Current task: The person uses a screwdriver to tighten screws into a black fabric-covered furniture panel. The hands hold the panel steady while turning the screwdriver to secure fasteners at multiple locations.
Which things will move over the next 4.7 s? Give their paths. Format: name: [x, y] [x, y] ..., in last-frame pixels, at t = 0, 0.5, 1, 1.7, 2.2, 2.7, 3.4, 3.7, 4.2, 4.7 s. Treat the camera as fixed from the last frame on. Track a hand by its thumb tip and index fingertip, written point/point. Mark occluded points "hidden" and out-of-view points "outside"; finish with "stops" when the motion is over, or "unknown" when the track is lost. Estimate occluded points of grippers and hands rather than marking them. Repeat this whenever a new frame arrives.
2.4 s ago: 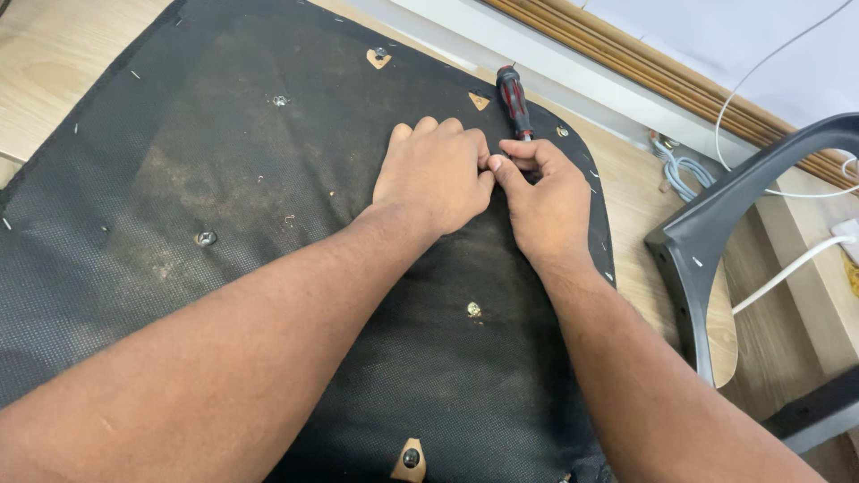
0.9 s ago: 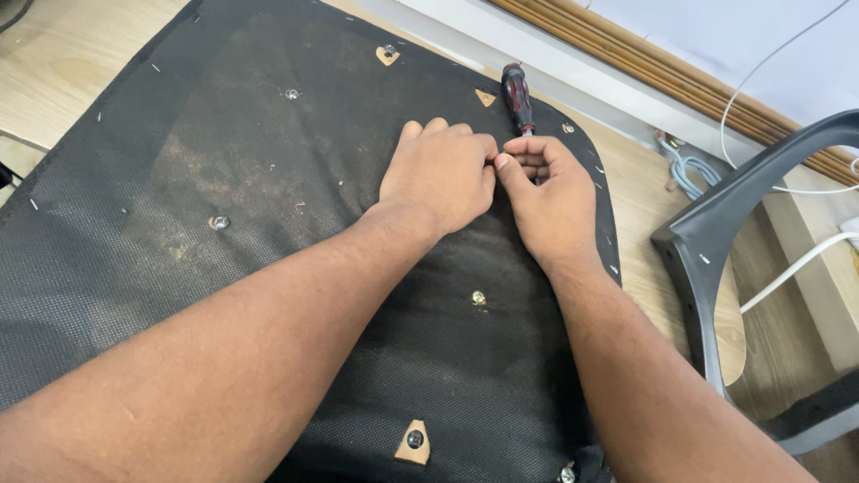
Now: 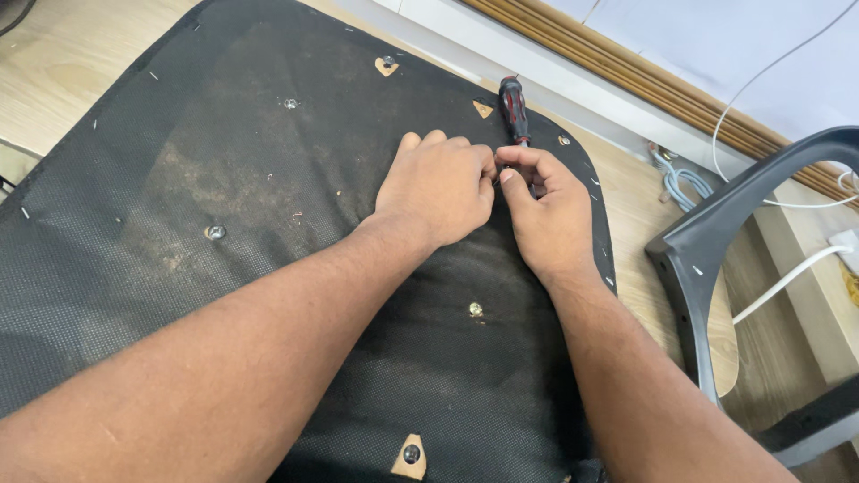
right hand: [504, 171]/[502, 153] [505, 169]/[509, 150] [501, 175]/[518, 152] [513, 176]/[516, 144] [501, 173]/[522, 156] [507, 172]/[513, 145] [503, 170]/[515, 150] [501, 168]/[511, 152] [498, 174]/[506, 156] [497, 173]/[509, 159]

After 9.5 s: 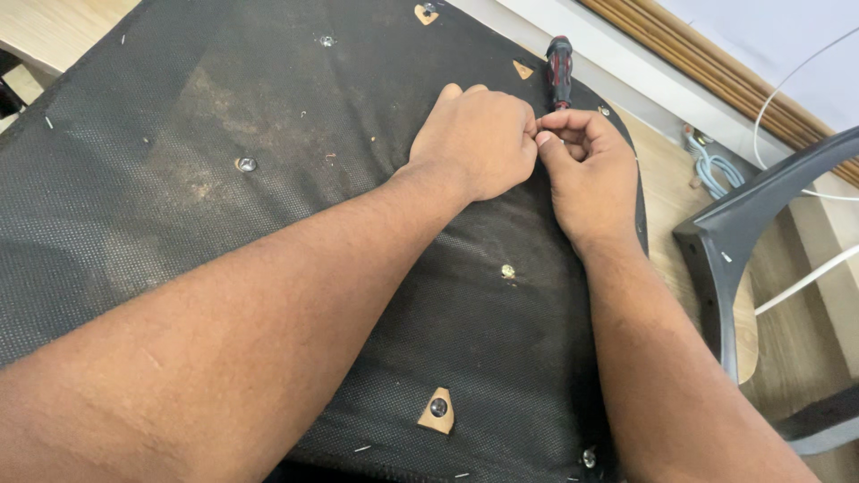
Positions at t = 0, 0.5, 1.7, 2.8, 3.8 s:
red and black screwdriver: [561, 91] [561, 91] [561, 91] [600, 76] [660, 44]
left hand: [530, 141]/[520, 149] [523, 147]/[517, 146] [520, 148]/[514, 147] [544, 152]/[524, 149] [541, 149]/[525, 135]
right hand: [543, 137]/[546, 126] [534, 144]/[541, 133] [539, 143]/[542, 129] [579, 118]/[570, 130] [589, 94]/[585, 81]

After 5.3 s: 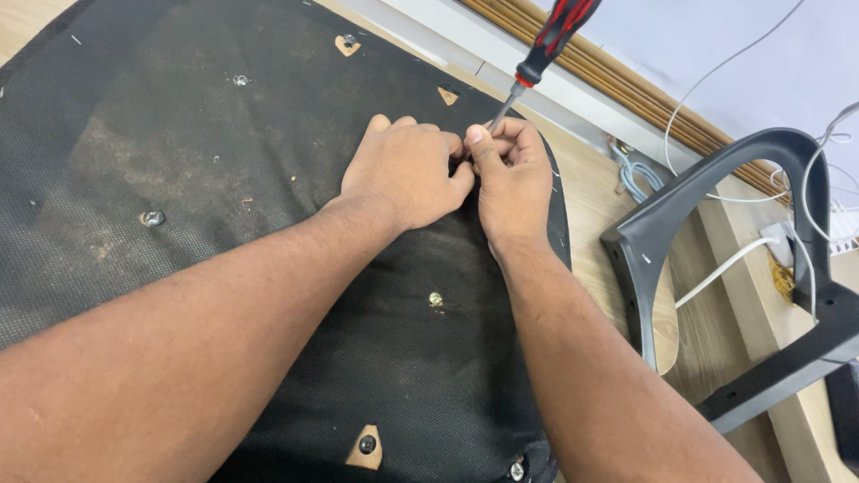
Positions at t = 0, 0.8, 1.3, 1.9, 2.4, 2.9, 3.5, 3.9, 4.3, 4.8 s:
red and black screwdriver: [538, 58] [559, 75] [546, 69] [561, 76] [573, 92] [557, 77] [568, 85] [555, 77] [552, 80] [560, 85]
right hand: [477, 130]/[481, 133] [487, 131]/[482, 129] [490, 131]/[482, 126] [495, 133]/[494, 123] [495, 131]/[494, 127] [483, 135]/[482, 133] [491, 134]/[487, 126] [486, 134]/[480, 127] stops

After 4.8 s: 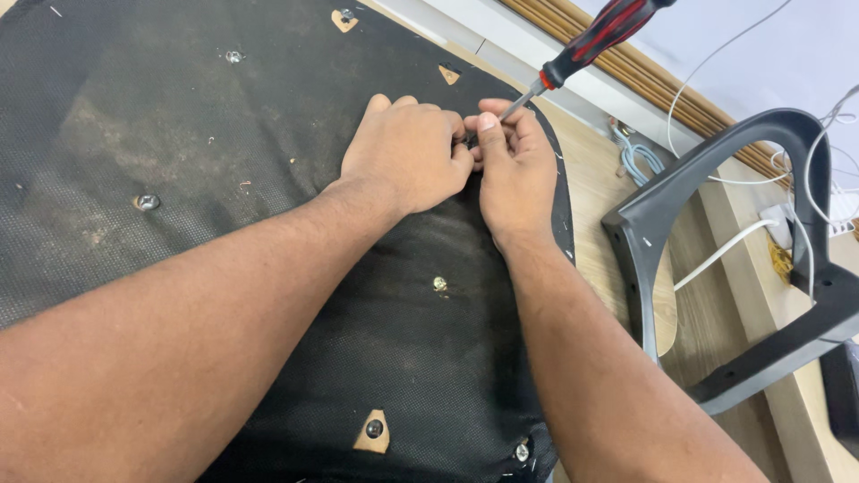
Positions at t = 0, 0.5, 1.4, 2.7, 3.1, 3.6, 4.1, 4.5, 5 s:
red and black screwdriver: [566, 63] [527, 49] [555, 57] [588, 86] [589, 91] [574, 80] [567, 63] [562, 61] [558, 60]
right hand: [485, 118]/[481, 110] [479, 120]/[477, 115] [485, 118]/[483, 114] [505, 117]/[504, 103] [505, 116]/[505, 104] [488, 120]/[489, 104] [491, 117]/[488, 116] [488, 115]/[487, 118] [487, 118]/[485, 109]

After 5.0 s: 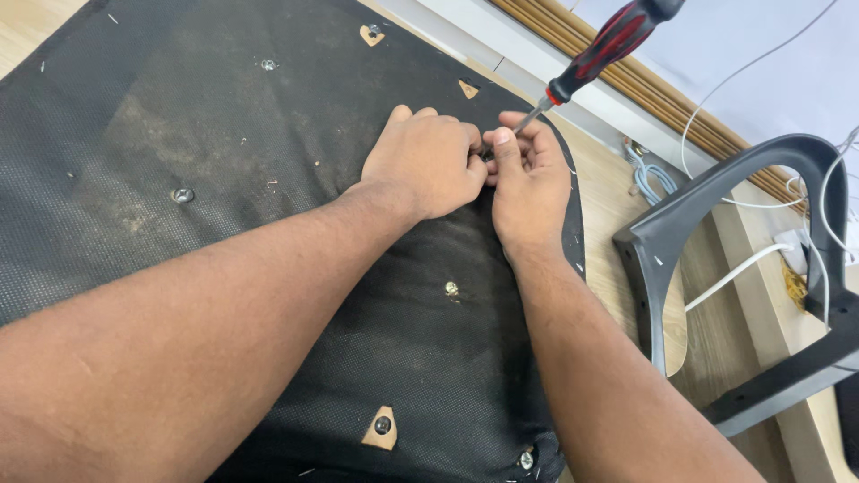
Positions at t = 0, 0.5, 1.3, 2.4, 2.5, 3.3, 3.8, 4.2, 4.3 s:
red and black screwdriver: [574, 78] [579, 78] [576, 82] [575, 80] [571, 81] [585, 89] [592, 106] stops
right hand: [502, 131]/[501, 123] [506, 127]/[500, 121] [508, 132]/[502, 121] [506, 131]/[503, 130] stops

